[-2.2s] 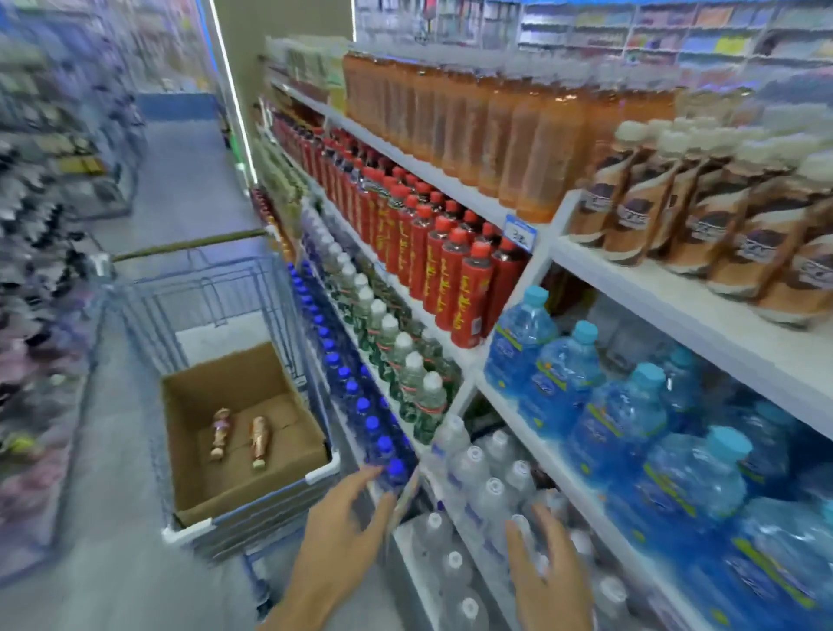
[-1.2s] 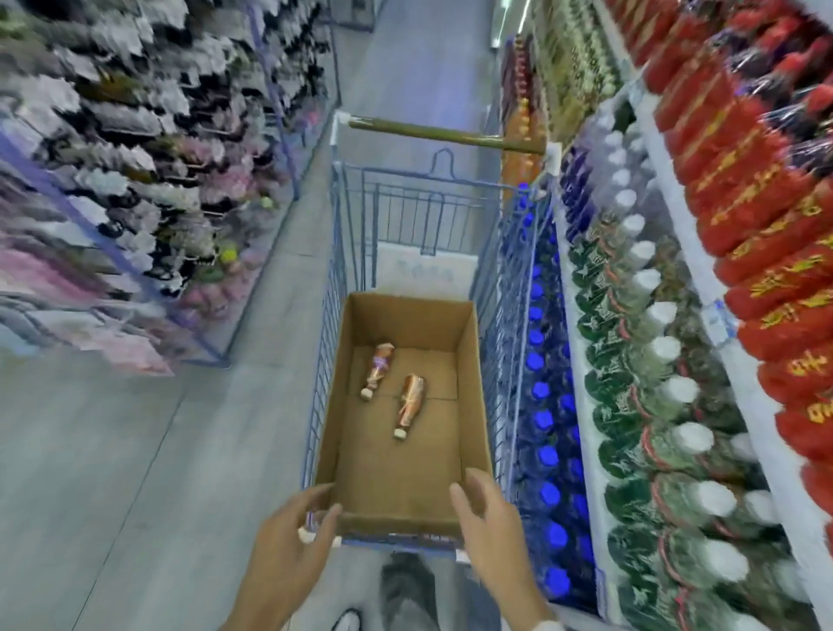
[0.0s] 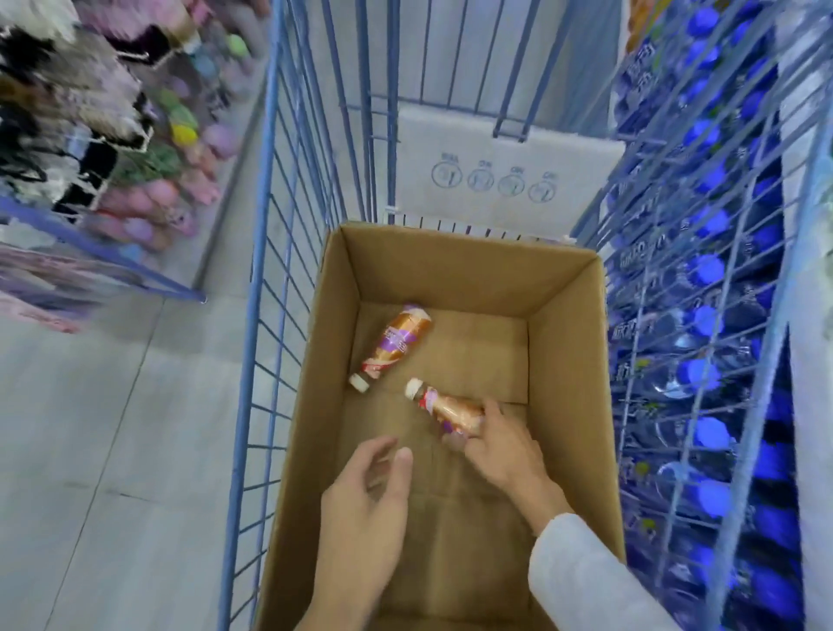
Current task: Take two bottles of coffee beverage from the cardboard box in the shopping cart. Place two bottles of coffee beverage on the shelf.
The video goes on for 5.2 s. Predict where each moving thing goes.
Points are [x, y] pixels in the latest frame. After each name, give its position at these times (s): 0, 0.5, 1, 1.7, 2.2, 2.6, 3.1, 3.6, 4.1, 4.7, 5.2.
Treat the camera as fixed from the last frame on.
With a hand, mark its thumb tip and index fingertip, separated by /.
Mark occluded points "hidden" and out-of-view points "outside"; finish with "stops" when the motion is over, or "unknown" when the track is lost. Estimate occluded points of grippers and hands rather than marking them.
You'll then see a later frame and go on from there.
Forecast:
Nescafe coffee bottle with purple label: [393, 346] hidden hidden outside hidden hidden hidden hidden hidden hidden hidden

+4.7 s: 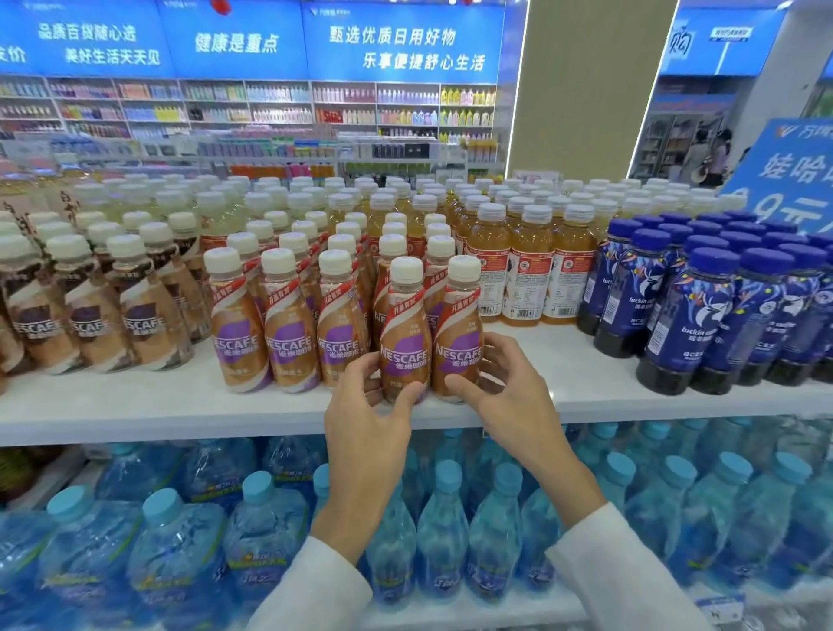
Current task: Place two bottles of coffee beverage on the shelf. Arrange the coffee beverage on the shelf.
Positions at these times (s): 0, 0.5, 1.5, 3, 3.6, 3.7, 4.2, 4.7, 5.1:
Nescafe coffee bottle with purple label: [458, 330] [445, 324] [442, 322] [416, 326] stops
left hand: [419, 382]/[383, 351] [411, 376]/[373, 352] [410, 369]/[374, 350] [56, 364]/[45, 338] [105, 328]/[69, 295] [104, 328]/[67, 293] [107, 334]/[65, 294] [93, 332]/[63, 309] [57, 334]/[19, 309]
right hand: [444, 380]/[472, 339] [425, 373]/[457, 333] [423, 367]/[461, 329] [105, 351]/[157, 317] [130, 347]/[169, 310] [133, 346]/[171, 310] [163, 283]/[175, 284] [201, 265]/[171, 271] [210, 260]/[190, 270]

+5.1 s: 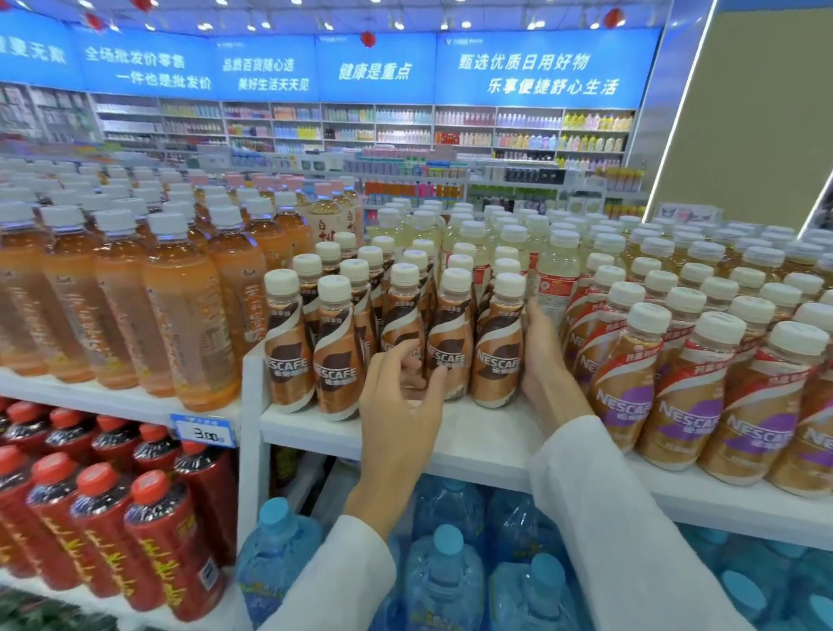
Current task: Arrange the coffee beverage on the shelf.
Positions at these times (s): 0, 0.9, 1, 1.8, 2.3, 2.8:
left hand: [440, 366]/[416, 338] [361, 362]/[254, 329] [360, 370]/[258, 337] [640, 299]/[611, 281] [601, 300]/[637, 306] [654, 364]/[614, 339]
right hand: [525, 299]/[493, 304] [522, 302]/[488, 306] [532, 308]/[500, 310] outside outside outside

